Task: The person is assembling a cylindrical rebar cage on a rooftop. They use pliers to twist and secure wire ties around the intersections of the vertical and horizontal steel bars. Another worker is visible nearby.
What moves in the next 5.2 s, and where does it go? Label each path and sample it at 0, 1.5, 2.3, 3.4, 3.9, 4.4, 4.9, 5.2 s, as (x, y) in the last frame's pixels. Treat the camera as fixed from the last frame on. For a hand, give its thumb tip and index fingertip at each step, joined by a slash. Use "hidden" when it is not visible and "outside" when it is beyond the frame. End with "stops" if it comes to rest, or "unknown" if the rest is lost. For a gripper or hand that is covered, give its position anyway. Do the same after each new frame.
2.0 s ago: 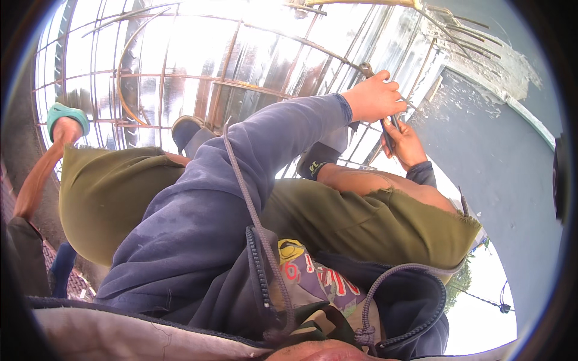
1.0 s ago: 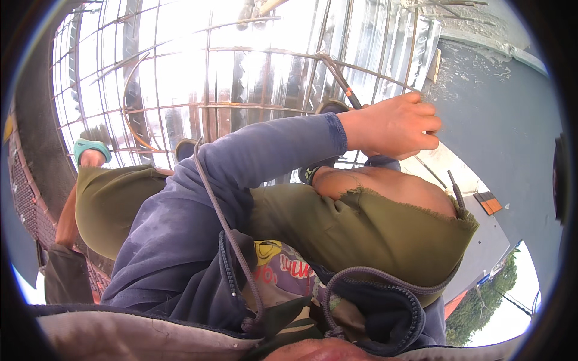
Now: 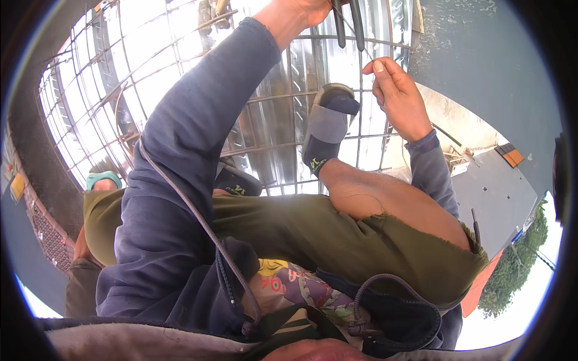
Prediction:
left hand: outside (266, 47)/(261, 33) (299, 43)/(299, 31) (296, 26)/(294, 19) (293, 23)/(293, 23) (298, 23)/(306, 13) (302, 26)/(302, 19) (265, 63)/(285, 28)
right hand: (375, 65)/(366, 75) (356, 89)/(354, 81) (331, 94)/(326, 81) (324, 41)/(325, 42) stops

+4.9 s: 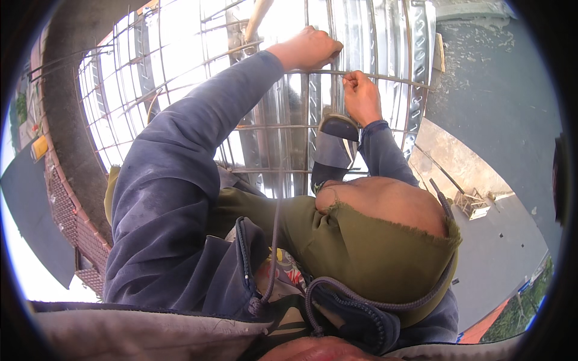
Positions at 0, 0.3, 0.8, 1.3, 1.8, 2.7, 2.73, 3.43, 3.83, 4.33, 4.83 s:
steel pliers with dark and orange handles: hidden hidden hidden hidden (195, 105) (195, 105) (195, 105) (195, 105) (195, 105) (217, 86) (242, 67)
left hand: (328, 61)/(330, 54) (290, 93)/(313, 61) (303, 76)/(307, 60) (328, 65)/(329, 55) (335, 71)/(328, 71) (330, 73)/(333, 70) (330, 73)/(334, 69) (340, 71)/(333, 58) (335, 58)/(335, 47) (244, 107)/(252, 91) (256, 74)/(264, 56)
right hand: (346, 81)/(347, 80) (349, 81)/(349, 82) (349, 82)/(351, 81) (351, 84)/(353, 84) (348, 86)/(350, 87) (342, 82)/(344, 84) (342, 78)/(345, 80) (353, 68)/(356, 69) (336, 76)/(337, 74) (359, 90)/(361, 90) (325, 103)/(336, 83)

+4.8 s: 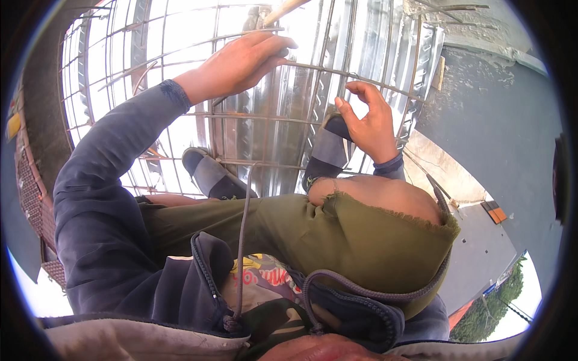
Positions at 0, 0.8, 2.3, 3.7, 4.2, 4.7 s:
steel pliers with dark and orange handles: (282, 51) (396, 72) (366, 89) (372, 89) (374, 85) (382, 82)
left hand: (279, 62)/(291, 45) (366, 84)/(361, 93) (373, 96)/(379, 104) (400, 107)/(403, 99) (403, 96)/(405, 83) (407, 96)/(408, 94)
right hand: (341, 104)/(352, 87) (403, 97)/(413, 104) (388, 127)/(402, 108) (398, 123)/(415, 122) (412, 103)/(421, 97) (419, 101)/(423, 99)

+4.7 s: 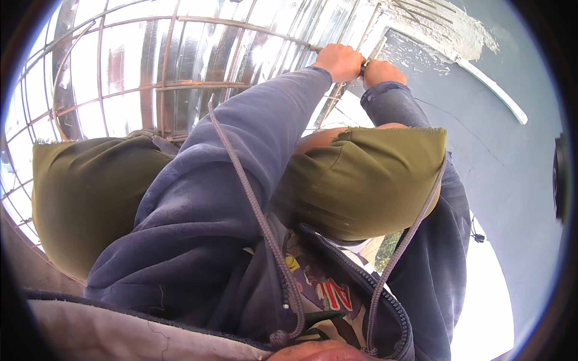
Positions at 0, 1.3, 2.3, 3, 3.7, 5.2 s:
steel pliers with dark and orange handles: (345, 60) (357, 82) (326, 43) outside (184, 39) (184, 39)
left hand: (357, 70)/(357, 68) (352, 74)/(367, 62) (347, 23)/(320, 21) unknown
right hand: (370, 78)/(371, 75) (357, 104)/(360, 95) (325, 61)/(311, 56) (237, 11)/(241, 22) outside (211, 8)/(212, 4)

